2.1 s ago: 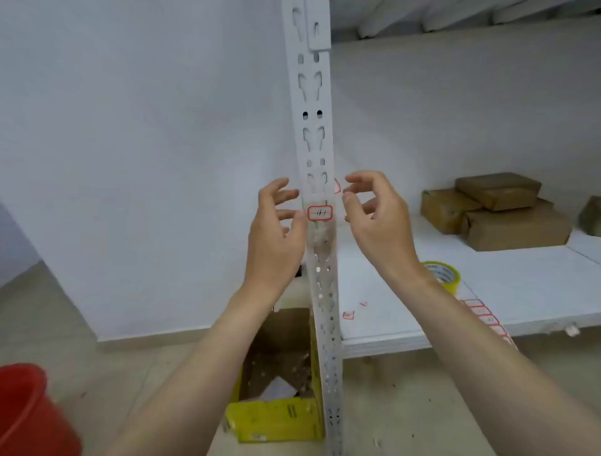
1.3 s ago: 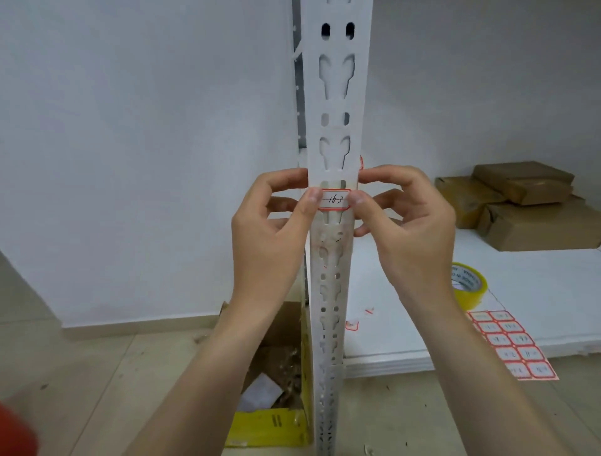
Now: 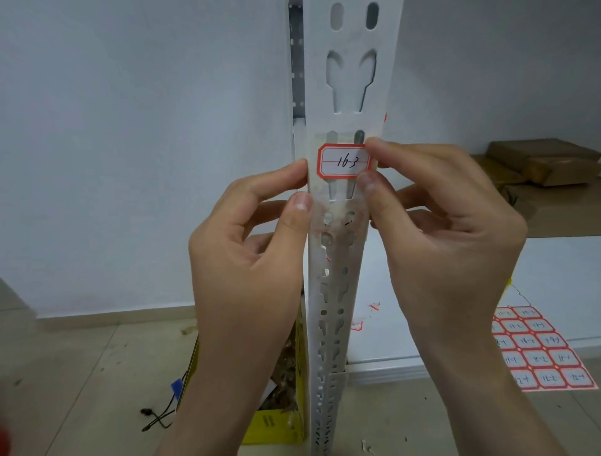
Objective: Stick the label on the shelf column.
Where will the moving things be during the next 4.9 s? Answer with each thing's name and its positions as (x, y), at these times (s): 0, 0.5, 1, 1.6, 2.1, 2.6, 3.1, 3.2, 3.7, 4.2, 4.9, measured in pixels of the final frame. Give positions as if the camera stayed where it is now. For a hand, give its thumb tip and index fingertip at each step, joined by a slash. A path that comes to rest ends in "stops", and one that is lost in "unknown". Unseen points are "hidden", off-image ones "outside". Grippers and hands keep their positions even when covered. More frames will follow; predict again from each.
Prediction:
left hand: (299, 193)/(309, 160) (309, 171)/(313, 160) (306, 167)/(314, 153) (305, 169)/(318, 154) (314, 172)/(318, 155) (307, 157)/(315, 135) (305, 161)/(311, 134) (301, 161)/(310, 134) (305, 169)/(311, 128) stops
right hand: (370, 172)/(381, 136) (362, 167)/(374, 157) (387, 154)/(383, 142) (396, 151)/(386, 142) (400, 160)/(388, 152) (402, 158)/(389, 147) (388, 161)/(371, 156) (394, 155)/(377, 154) (390, 154)/(370, 157) (393, 152)/(368, 153) (402, 149)/(379, 149)

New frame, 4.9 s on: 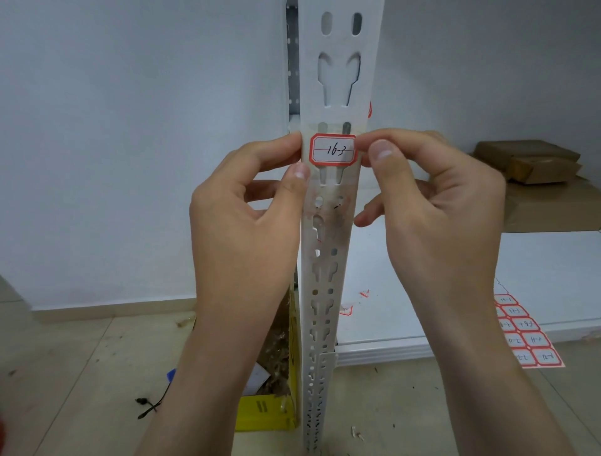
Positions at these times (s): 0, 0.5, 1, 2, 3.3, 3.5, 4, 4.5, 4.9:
right hand: (384, 140)/(363, 139) (376, 145)/(358, 139) (377, 148)/(359, 134) (375, 149)/(360, 141) (376, 153)/(361, 147) (381, 147)/(365, 139) (385, 147)/(366, 142) (385, 149)/(369, 143) (378, 153)/(363, 147)

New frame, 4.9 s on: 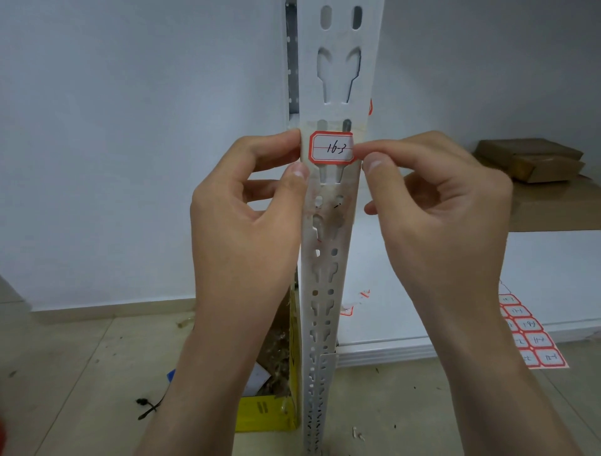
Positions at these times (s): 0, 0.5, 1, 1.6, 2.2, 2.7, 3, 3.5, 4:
left hand: (301, 155)/(310, 121) (301, 152)/(310, 121) (298, 153)/(308, 121) (301, 159)/(308, 126) (298, 163)/(303, 127) (305, 165)/(304, 129) (294, 170)/(301, 131) (283, 172)/(303, 133) (298, 174)/(303, 132)
right hand: (379, 150)/(363, 144) (388, 143)/(369, 136) (385, 150)/(367, 145) (376, 157)/(361, 151) (378, 153)/(363, 142) (357, 138)/(360, 133) (365, 131)/(361, 135) (355, 137)/(356, 140) (352, 147)/(352, 148)

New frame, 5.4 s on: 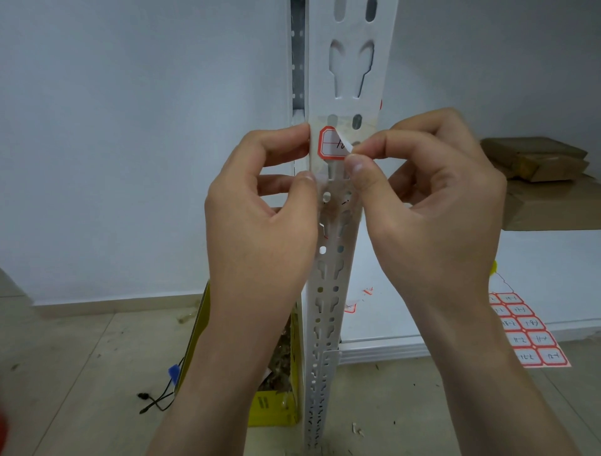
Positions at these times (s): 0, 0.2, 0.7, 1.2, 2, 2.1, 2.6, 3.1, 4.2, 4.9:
red-bordered label marked 16-3: (335, 144) (339, 144) (340, 142) (339, 143) (334, 143) (333, 143) (331, 144) (328, 144) (325, 148) (326, 158)
right hand: (350, 154)/(356, 154) (360, 153)/(370, 144) (361, 151)/(373, 145) (362, 153)/(362, 154) (348, 158)/(351, 159) (344, 160)/(349, 161) (337, 161)/(345, 166) (335, 164)/(340, 168) (325, 177)/(333, 181) (338, 175)/(349, 183)

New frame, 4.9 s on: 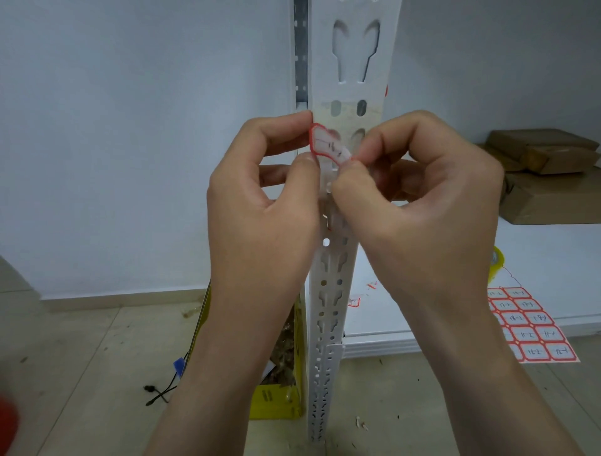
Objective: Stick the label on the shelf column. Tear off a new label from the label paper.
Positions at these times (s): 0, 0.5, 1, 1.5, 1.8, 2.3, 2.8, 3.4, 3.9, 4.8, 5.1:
red-bordered label marked 16-3: (329, 146) (444, 204) (458, 316) (412, 321) (415, 323) (416, 325) (414, 325) (410, 325) (410, 325) hidden hidden
yellow tape roll: (496, 262) (496, 262) (496, 262) (496, 262) (496, 262) (496, 262) (496, 262) (500, 273) (509, 284) (555, 277) (556, 281)
sheet of red-bordered labels: (526, 322) (526, 322) (526, 322) (526, 322) (526, 322) (526, 322) (526, 322) (526, 322) outside (595, 354) (581, 326)
small red-bordered numbered label: hidden hidden hidden hidden hidden hidden hidden hidden hidden (486, 281) (483, 267)
left hand: (305, 156)/(316, 114) (346, 191)/(369, 169) (436, 279)/(466, 286) (408, 282)/(432, 285) (402, 281)/(425, 282) (426, 281)/(451, 281) (455, 285)/(473, 285) (492, 333)/(482, 317) (511, 366)/(497, 379) (474, 282)/(484, 298) (471, 271)/(477, 276)
right hand: (341, 164)/(353, 171) (448, 200)/(471, 218) (449, 307)/(479, 318) (407, 314)/(426, 318) (405, 322)/(431, 326) (410, 319)/(430, 297) (495, 282)/(496, 263) (506, 293)/(495, 271) (494, 299)/(493, 283) (533, 282)/(539, 275) (545, 280)/(541, 263)

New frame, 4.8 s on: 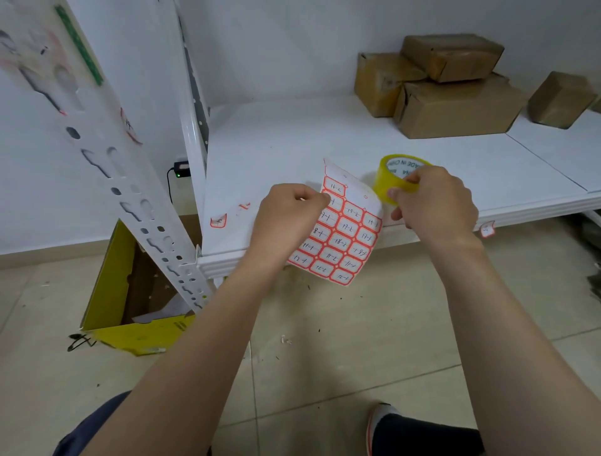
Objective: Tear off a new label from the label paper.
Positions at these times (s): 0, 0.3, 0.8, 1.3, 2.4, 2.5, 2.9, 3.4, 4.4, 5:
yellow tape roll: (402, 178) (400, 181) (431, 178) stops
sheet of red-bordered labels: (338, 228) (339, 204) (339, 182) (336, 191) (338, 191) (341, 191) (354, 188) (362, 179) (355, 166) (322, 165)
small red-bordered numbered label: (334, 186) (330, 171) (325, 152) (335, 150) (341, 149) (344, 149) (357, 144) (370, 139) (378, 129) (370, 128)
left hand: (325, 190)/(332, 204) (319, 177)/(326, 182) (325, 164)/(330, 161) (328, 162)/(334, 154) (331, 159)/(335, 153) (330, 159)/(335, 152) (325, 167)/(329, 157) (338, 163)/(332, 156) (324, 154)/(332, 160) (305, 147)/(297, 151)
right hand: (392, 188)/(401, 181) (398, 184)/(401, 168) (332, 156)/(330, 150) (335, 155)/(336, 148) (347, 149)/(344, 151) (351, 146)/(346, 150) (373, 132)/(366, 137) (383, 133)/(373, 141) (395, 124)/(384, 132) (382, 130)/(372, 135)

